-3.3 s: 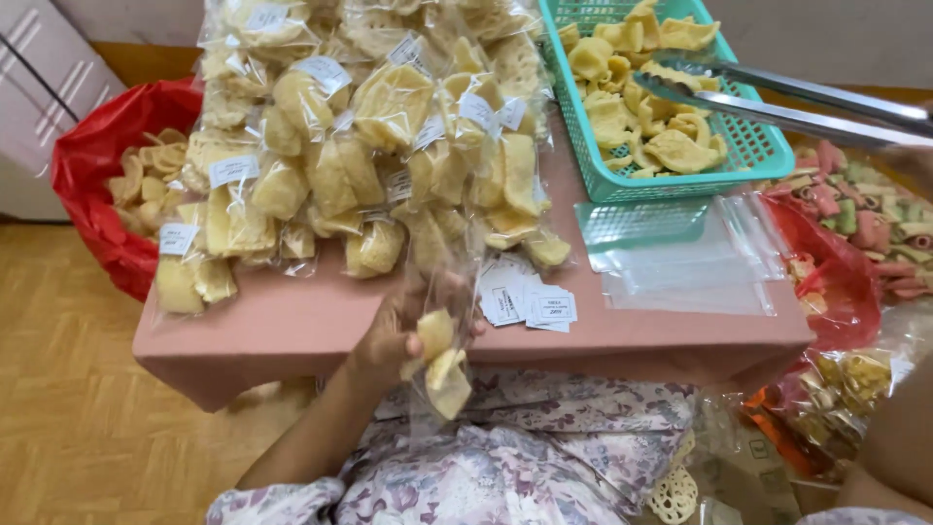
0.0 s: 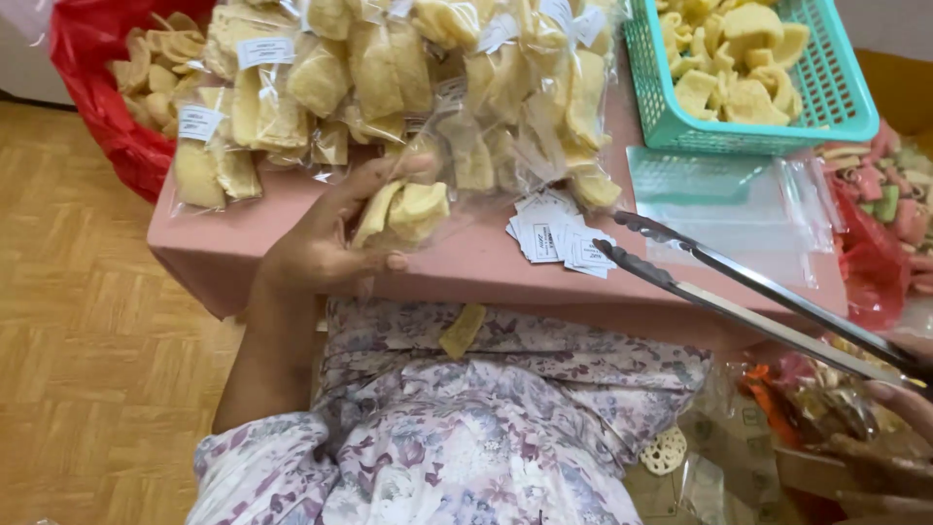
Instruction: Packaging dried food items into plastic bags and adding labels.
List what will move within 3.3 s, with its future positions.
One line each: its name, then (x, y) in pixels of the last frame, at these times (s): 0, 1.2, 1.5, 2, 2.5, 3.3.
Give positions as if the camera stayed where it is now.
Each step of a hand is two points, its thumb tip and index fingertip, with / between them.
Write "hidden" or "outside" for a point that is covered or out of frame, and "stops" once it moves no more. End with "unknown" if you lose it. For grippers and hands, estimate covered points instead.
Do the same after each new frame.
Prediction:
metal tongs: (758, 302) (725, 351) (729, 335) (734, 333) (710, 317) (666, 323)
clear plastic bag of crackers: (408, 211) (462, 229) stops
white paper label: hidden hidden hidden hidden (603, 230) (620, 221)
left hand: (405, 266)/(422, 168) (478, 292)/(458, 187) (481, 292)/(446, 193) (556, 275)/(578, 267) (598, 234)/(580, 239) (609, 231)/(605, 222)
right hand: (859, 375)/(857, 336) (784, 412)/(795, 382) (785, 409)/(793, 378) (775, 416)/(793, 392) (739, 399)/(755, 381) (700, 405)/(714, 377)

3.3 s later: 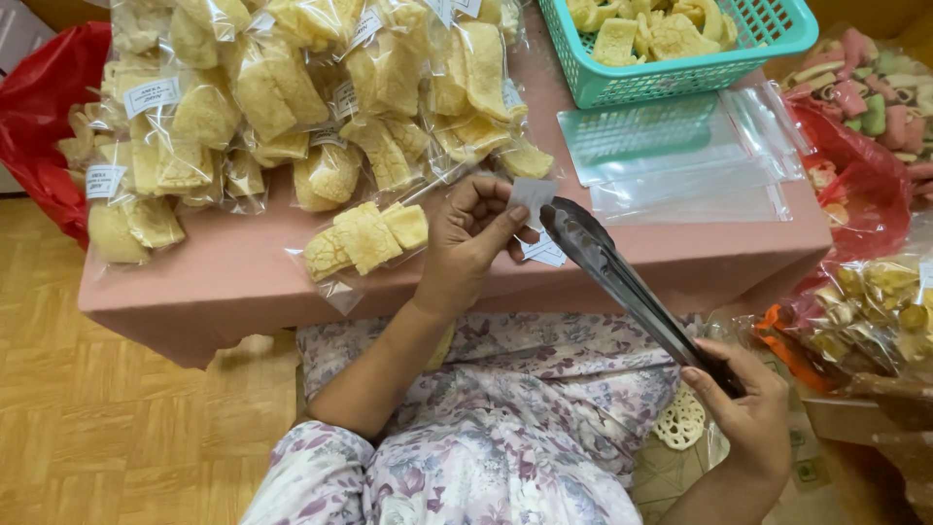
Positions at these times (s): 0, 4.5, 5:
clear plastic bag of crackers: (370, 238) (347, 313) (349, 312)
white paper label: (532, 198) (394, 286) (392, 285)
left hand: (523, 211)/(518, 203) (374, 315)/(343, 304) (375, 304)/(343, 305)

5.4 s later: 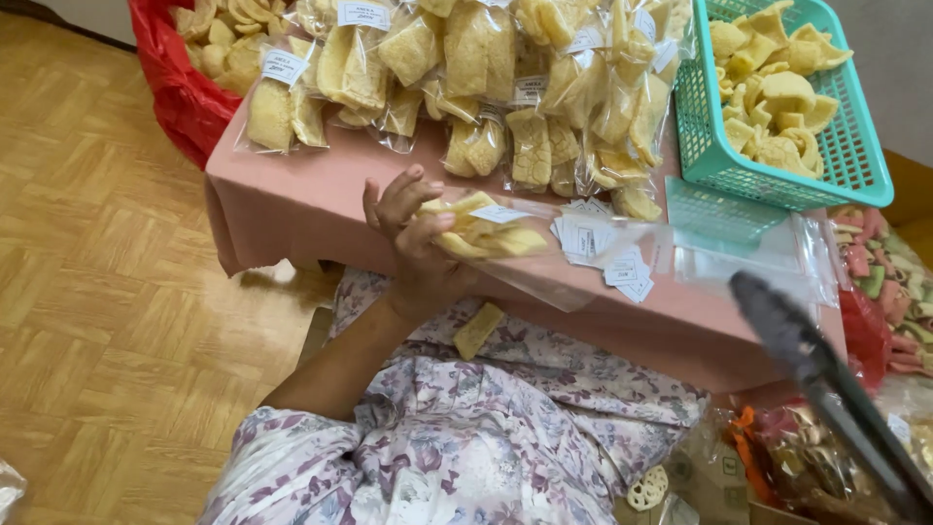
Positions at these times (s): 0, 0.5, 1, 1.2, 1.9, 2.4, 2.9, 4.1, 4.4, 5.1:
metal tongs: hidden (693, 221) (686, 244) stops
clear plastic bag of crackers: (488, 233) (544, 268) (571, 325) (553, 334) (540, 355) (502, 387) (472, 378) (334, 119) (315, 28) outside
white paper label: (500, 214) (562, 238) hidden hidden hidden hidden hidden (323, 73) outside outside
left hand: (504, 272)/(454, 229) (566, 336)/(516, 247) (571, 357)/(545, 281) (552, 299)/(552, 262) (545, 309)/(557, 290) (487, 349)/(499, 367) (470, 359)/(472, 354) (337, 96)/(288, 40) outside outside

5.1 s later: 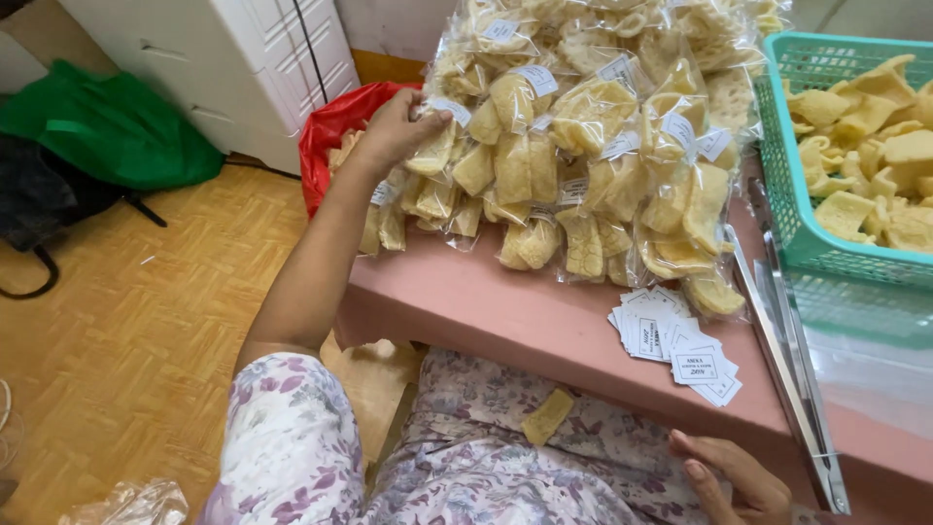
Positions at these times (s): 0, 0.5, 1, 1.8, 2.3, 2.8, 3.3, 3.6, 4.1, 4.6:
empty clear plastic bag: (867, 343) (867, 343) (867, 343) (867, 343) (908, 349) (911, 147) (780, 13) outside (744, 97) outside
left hand: (450, 113)/(426, 98) (438, 95)/(427, 102) (438, 116)/(413, 83) (429, 110)/(412, 75) (562, 292)/(577, 244) (828, 167)/(914, 61) (715, 22)/outside outside outside outside
right hand: (688, 460)/(681, 437) (692, 475)/(683, 449) (696, 476)/(688, 450) outside outside (852, 235)/(821, 204) (813, 75)/(783, 66) (764, 136)/outside (826, 24)/(844, 24) outside

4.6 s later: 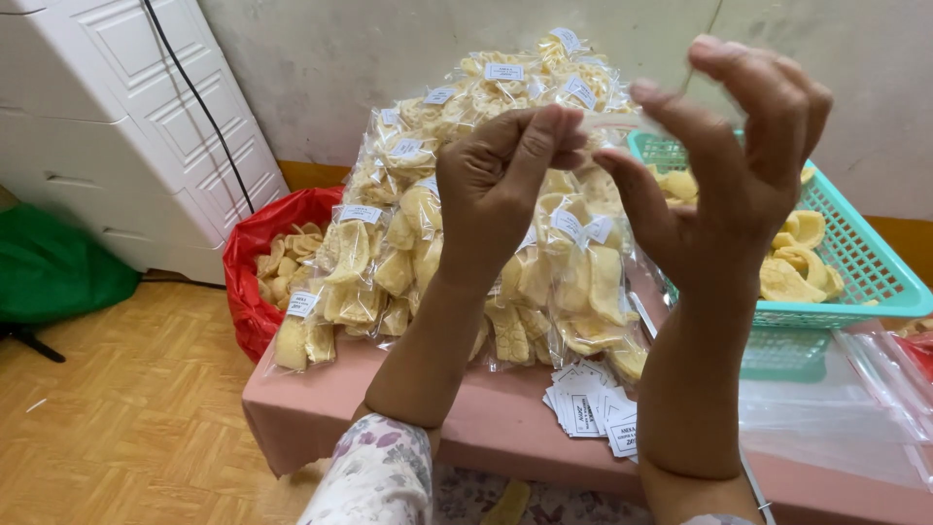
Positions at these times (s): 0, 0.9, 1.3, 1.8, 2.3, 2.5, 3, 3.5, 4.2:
metal tongs: (647, 321) (647, 321) (647, 321) (647, 321) (647, 321) (647, 321) (696, 387) (921, 412) outside
empty clear plastic bag: (601, 153) (579, 132) (577, 136) (570, 113) (702, 253) (749, 303) (557, 192) (531, 179) (574, 171)
left hand: (558, 125)/(574, 116) (575, 135)/(584, 104) (555, 115)/(559, 85) (613, 223)/(674, 190) (596, 361)/(588, 121) (640, 378)/(694, 201) (546, 225)/(545, 176) (535, 210)/(524, 157) (553, 226)/(550, 114)
right hand: (593, 159)/(631, 102) (554, 173)/(571, 195) (536, 188)/(546, 179) (567, 187)/(561, 138) (602, 308)/(568, 268) (659, 383)/(611, 332) (683, 416)/(718, 394) outside outside

